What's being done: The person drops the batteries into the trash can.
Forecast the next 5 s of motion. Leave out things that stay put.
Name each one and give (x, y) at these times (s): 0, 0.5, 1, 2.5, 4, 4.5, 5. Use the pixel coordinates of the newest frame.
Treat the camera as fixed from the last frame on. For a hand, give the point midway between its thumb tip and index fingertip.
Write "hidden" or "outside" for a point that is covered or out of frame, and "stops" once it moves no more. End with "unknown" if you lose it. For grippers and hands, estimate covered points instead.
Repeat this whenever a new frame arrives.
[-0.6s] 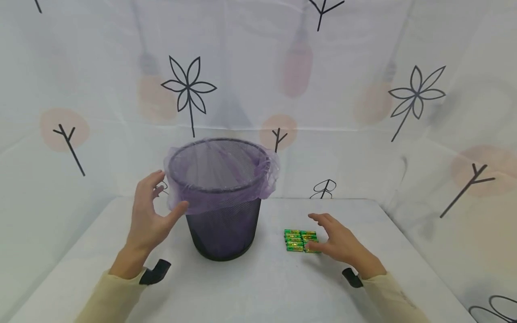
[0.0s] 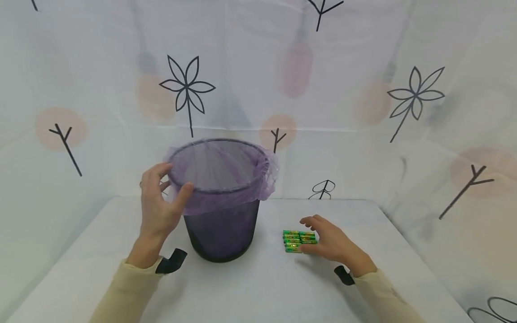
green and gold battery: (311, 251) (311, 251) (311, 251) (312, 258) (305, 201) (283, 170) (247, 162)
right hand: (307, 238) (310, 248) (311, 253) (317, 263) (311, 206) (291, 174) (255, 167)

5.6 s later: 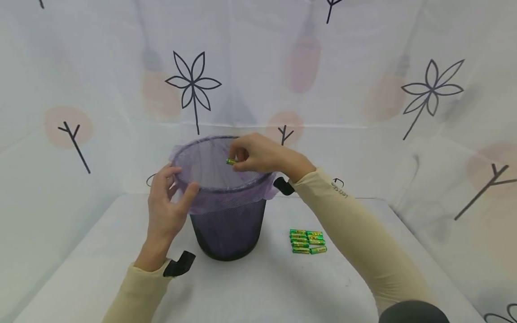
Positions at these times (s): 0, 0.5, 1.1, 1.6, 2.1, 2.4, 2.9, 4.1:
right hand: (240, 166) (234, 174) (233, 175) (239, 162) (277, 160) (291, 177) (301, 209) (317, 249)

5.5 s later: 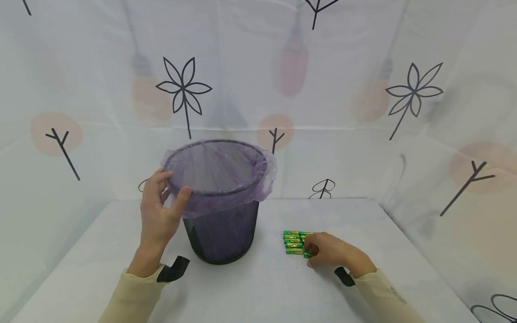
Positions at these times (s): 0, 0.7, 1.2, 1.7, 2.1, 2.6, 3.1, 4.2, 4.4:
green and gold battery: (312, 255) (310, 259) (308, 250) (305, 206) (289, 170) (246, 155) (223, 162) hidden hidden
right hand: (314, 260) (315, 263) (315, 254) (312, 210) (296, 173) (254, 159) (230, 165) (225, 173) (225, 171)

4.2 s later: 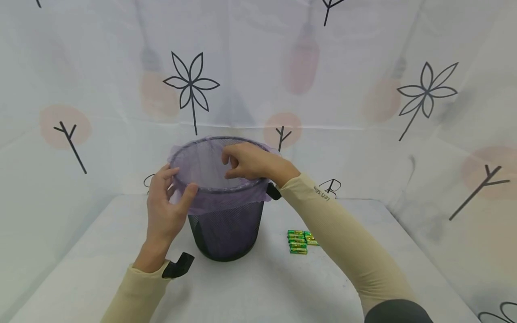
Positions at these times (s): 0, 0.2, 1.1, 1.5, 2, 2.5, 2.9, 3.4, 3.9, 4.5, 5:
green and gold battery: (299, 251) (299, 251) (299, 251) (299, 251) (299, 251) (299, 251) (299, 251) (299, 251) (298, 252) (296, 257) (294, 261)
right hand: (232, 171) (232, 169) (282, 179) (289, 206) (298, 226) (306, 237) (305, 247) (304, 256) (302, 258) (299, 263) (297, 265)

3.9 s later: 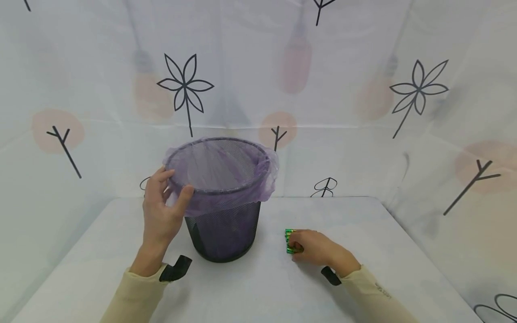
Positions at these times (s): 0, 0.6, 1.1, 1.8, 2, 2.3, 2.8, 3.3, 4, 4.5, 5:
green and gold battery: (295, 251) (293, 255) (292, 260) (289, 254) (290, 247) (294, 231) (288, 192) (257, 163) (227, 160) (221, 164) (222, 166)
right hand: (300, 257) (297, 262) (295, 264) (295, 259) (297, 253) (300, 235) (294, 197) (265, 168) (232, 164) (226, 167) (226, 170)

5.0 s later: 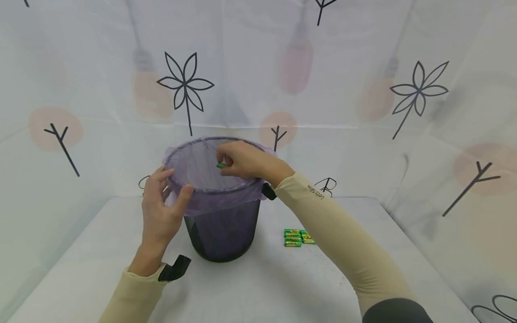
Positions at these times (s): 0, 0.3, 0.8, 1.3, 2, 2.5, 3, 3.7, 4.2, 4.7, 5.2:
right hand: (226, 170) (226, 170) (232, 160) (265, 165) (289, 182) (292, 208) (291, 224) (294, 237) (298, 243) (299, 248) (299, 251)

